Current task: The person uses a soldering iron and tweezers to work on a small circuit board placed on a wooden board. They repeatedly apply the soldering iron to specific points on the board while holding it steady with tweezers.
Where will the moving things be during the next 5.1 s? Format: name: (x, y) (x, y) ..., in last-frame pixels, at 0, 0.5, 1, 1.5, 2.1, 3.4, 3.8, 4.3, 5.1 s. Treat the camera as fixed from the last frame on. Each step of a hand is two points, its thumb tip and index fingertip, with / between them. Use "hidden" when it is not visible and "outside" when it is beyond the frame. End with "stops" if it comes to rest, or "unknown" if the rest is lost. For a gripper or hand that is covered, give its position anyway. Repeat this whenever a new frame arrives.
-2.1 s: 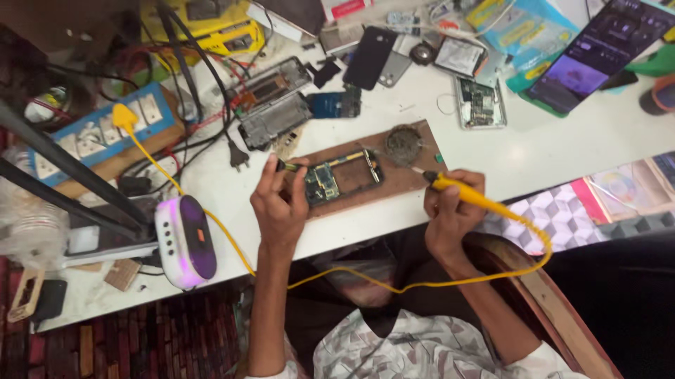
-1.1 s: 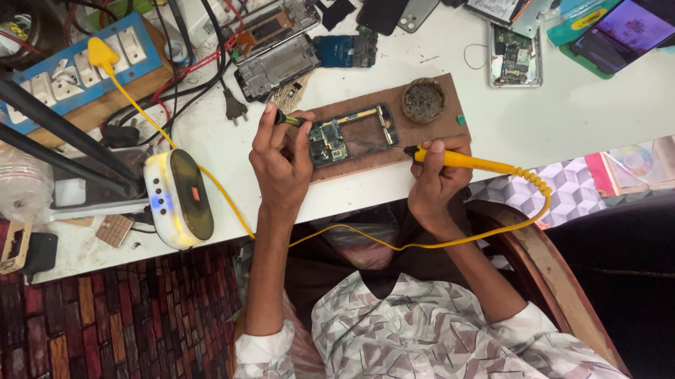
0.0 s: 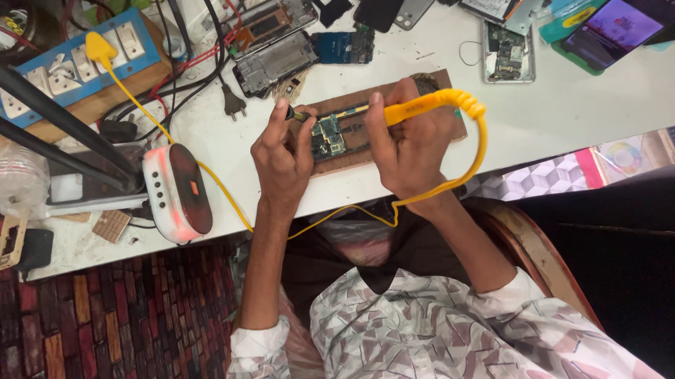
yellow soldering iron: (401, 112) (506, 150) (520, 137) (511, 142) (512, 134) (506, 139) (464, 155) (432, 157) (433, 161)
small black and green screwdriver-like tool: (298, 116) (295, 113) (288, 118) (286, 128) (293, 119) (290, 117) (291, 115) (291, 116) (292, 124)
left hand: (309, 121)/(283, 100) (305, 118)/(277, 99) (301, 129)/(269, 111) (300, 131)/(267, 112) (308, 124)/(277, 104) (305, 120)/(274, 97) (305, 118)/(269, 97) (304, 120)/(269, 102) (307, 122)/(273, 103)
right hand: (375, 98)/(385, 118) (505, 127)/(498, 135) (518, 120)/(508, 128) (505, 121)/(500, 128) (509, 115)/(498, 125) (505, 131)/(516, 119) (463, 138)/(452, 143) (422, 142)/(422, 144) (427, 139)/(426, 143)

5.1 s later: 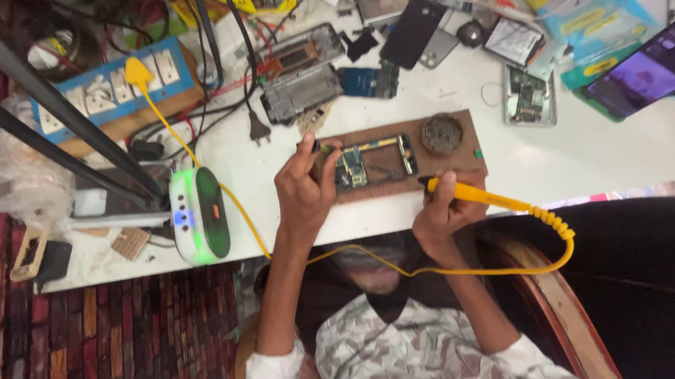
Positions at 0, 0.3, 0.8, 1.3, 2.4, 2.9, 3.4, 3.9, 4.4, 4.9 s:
yellow soldering iron: (459, 191) (457, 193) (443, 186) (414, 120) (557, 163) (544, 166) (548, 163) (548, 166) (545, 165) (537, 168)
right hand: (454, 168)/(451, 172) (448, 177)/(447, 181) (418, 170)/(426, 182) (388, 124)/(389, 124) (566, 146)/(545, 152) (545, 148)/(529, 155) (551, 144)/(534, 152) (551, 143)/(535, 149) (550, 146)/(530, 155) (535, 154)/(522, 162)

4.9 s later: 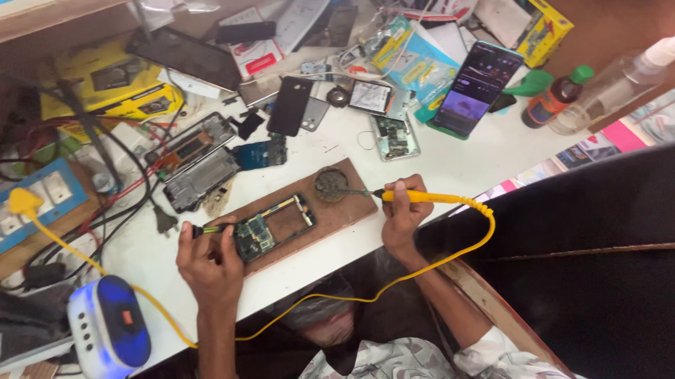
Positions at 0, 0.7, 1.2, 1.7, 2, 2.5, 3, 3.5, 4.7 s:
yellow soldering iron: (406, 196) (407, 198) (413, 190) (477, 208) (556, 224) (537, 244) (455, 217) (407, 177) (344, 240)
small black and green screwdriver-like tool: (210, 230) (201, 230) (210, 216) (220, 218) (222, 220) (217, 208) (211, 222) (208, 224) (201, 219)
left hand: (228, 230)/(189, 222) (224, 230)/(182, 230) (228, 221)/(227, 214) (238, 223)/(194, 213) (239, 224)/(197, 218) (236, 215)/(207, 203) (225, 216)/(187, 208) (222, 223)/(180, 215) (221, 219)/(172, 213)
right hand: (400, 185)/(395, 194) (399, 188)/(392, 196) (408, 181)/(401, 191) (484, 197)/(459, 199) (581, 239)/(540, 203) (585, 258)/(522, 220) (483, 195)/(459, 199) (418, 159)/(395, 168) (328, 228)/(333, 227)

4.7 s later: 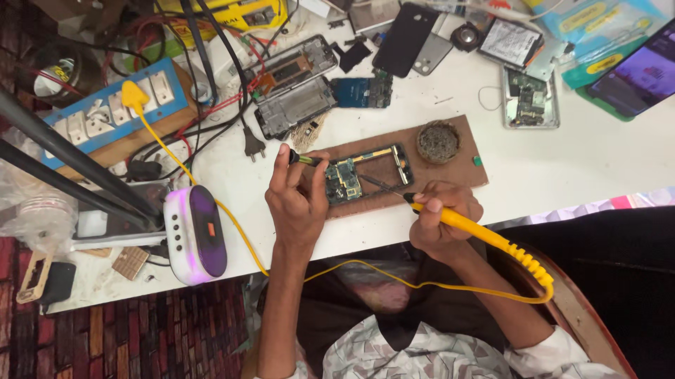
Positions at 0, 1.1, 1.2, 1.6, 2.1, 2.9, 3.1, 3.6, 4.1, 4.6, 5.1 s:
yellow soldering iron: (445, 216) (492, 169) (539, 176) (519, 182) (542, 183) (451, 191) (449, 189) (429, 197) (403, 137) (412, 146) (408, 143)
small black and green screwdriver-like tool: (305, 159) (303, 162) (309, 159) (296, 166) (278, 166) (309, 162) (307, 160) (303, 163) (293, 158) (312, 154) (307, 157)
left hand: (321, 163)/(282, 147) (321, 166)/(295, 146) (322, 168)/(309, 153) (313, 170)/(275, 155) (309, 171)/(300, 160) (324, 165)/(287, 149) (322, 166)/(285, 150) (321, 165)/(289, 144) (316, 169)/(280, 151) (325, 158)/(304, 146) (320, 161)/(285, 146)
right hand: (431, 200)/(434, 199) (494, 145)/(473, 147) (549, 164)/(526, 164) (515, 165)/(498, 169) (555, 176)/(533, 173) (436, 175)/(434, 177) (432, 178)/(431, 179) (404, 186)/(407, 187) (380, 147)/(382, 147) (382, 147)/(386, 145) (386, 143)/(390, 151)

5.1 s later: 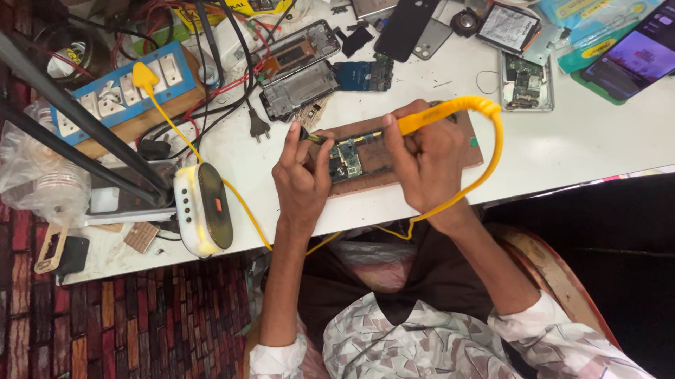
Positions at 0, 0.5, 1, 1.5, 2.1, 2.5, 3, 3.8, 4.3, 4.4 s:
yellow soldering iron: (413, 122) (447, 172) (440, 171) (440, 166) (436, 168) (397, 144) (457, 158) (474, 191) (441, 168) (442, 167)
right hand: (391, 122)/(395, 131) (437, 155)/(428, 158) (431, 157)/(426, 160) (426, 149)/(421, 152) (419, 150)/(416, 156) (375, 141)/(379, 144) (450, 142)/(441, 145) (466, 171)/(456, 178) (430, 151)/(424, 156) (430, 150)/(425, 157)

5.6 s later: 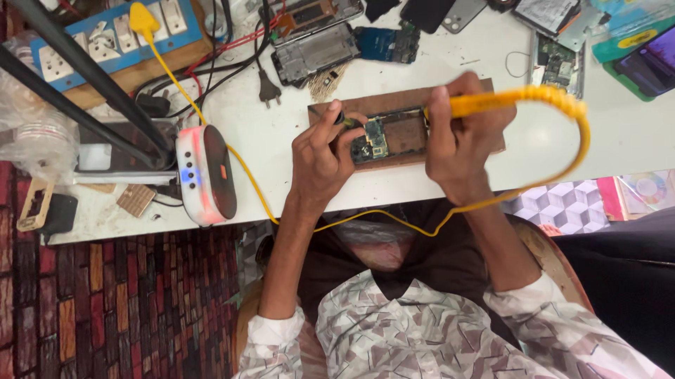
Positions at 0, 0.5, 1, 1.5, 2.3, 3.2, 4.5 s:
yellow soldering iron: (464, 105) (451, 84) (483, 166) (474, 163) (463, 118) (434, 83) (627, 162)
right hand: (437, 89)/(438, 112) (428, 75)/(426, 99) (478, 146)/(461, 149) (468, 145)/(454, 148) (441, 103)/(437, 121) (413, 86)/(418, 87) (641, 147)/(609, 148)

